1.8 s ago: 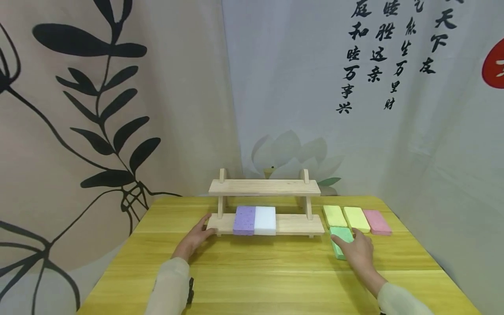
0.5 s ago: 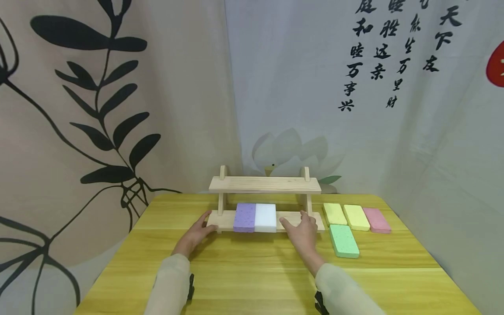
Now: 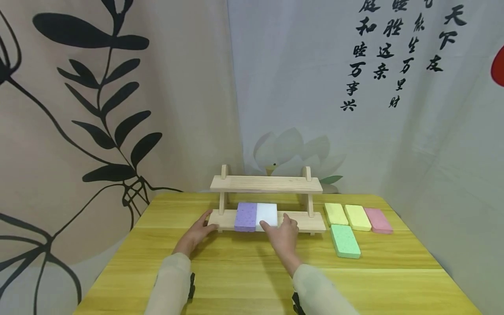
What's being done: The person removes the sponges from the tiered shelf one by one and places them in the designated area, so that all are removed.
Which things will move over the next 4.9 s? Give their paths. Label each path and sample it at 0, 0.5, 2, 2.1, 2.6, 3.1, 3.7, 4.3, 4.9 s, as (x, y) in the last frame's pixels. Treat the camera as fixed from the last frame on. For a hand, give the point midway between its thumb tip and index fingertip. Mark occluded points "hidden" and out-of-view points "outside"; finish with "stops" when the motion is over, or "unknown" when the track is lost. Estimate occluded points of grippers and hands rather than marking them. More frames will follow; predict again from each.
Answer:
white sponge: (267, 215) (266, 215) (270, 214) (270, 214) (277, 214) (287, 216) (302, 219) (325, 224) (347, 224)
right hand: (269, 217) (262, 219) (266, 219) (267, 219) (273, 219) (284, 220) (300, 223) (323, 228) (345, 229)

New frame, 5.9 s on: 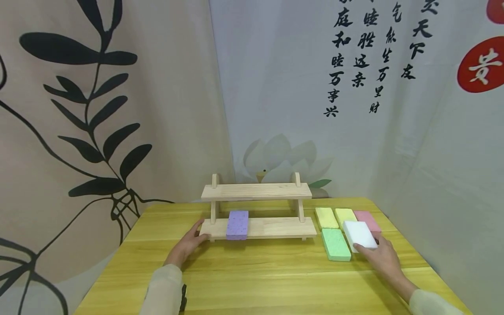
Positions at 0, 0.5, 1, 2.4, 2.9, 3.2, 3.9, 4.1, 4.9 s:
right hand: (358, 239) (359, 243) (358, 245) (340, 226) (318, 222) (301, 220) (263, 219) (255, 221) (231, 228)

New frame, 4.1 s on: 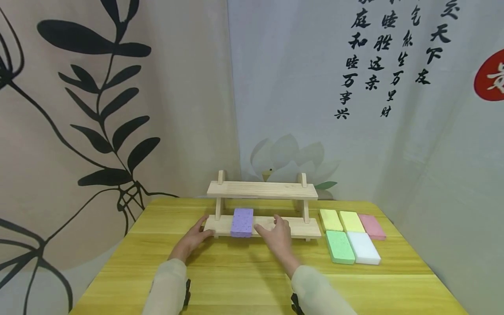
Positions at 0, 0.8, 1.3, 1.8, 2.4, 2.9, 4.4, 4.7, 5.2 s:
purple sponge: (242, 222) (243, 220) (243, 220) (242, 221) (247, 220) (260, 220) (314, 227) (323, 231) (337, 233)
right hand: (260, 220) (236, 226) (236, 226) (237, 227) (243, 226) (256, 225) (315, 232) (324, 236) (338, 238)

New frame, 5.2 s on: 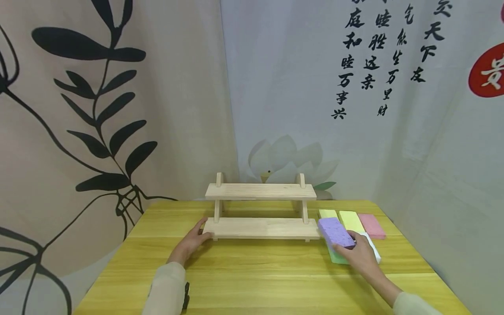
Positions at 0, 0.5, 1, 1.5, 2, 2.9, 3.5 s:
purple sponge: (336, 233) (349, 231) (362, 230) (376, 233) (388, 239) (388, 247) (387, 250)
right hand: (336, 238) (350, 236) (363, 236) (376, 238) (388, 244) (390, 249) (390, 250)

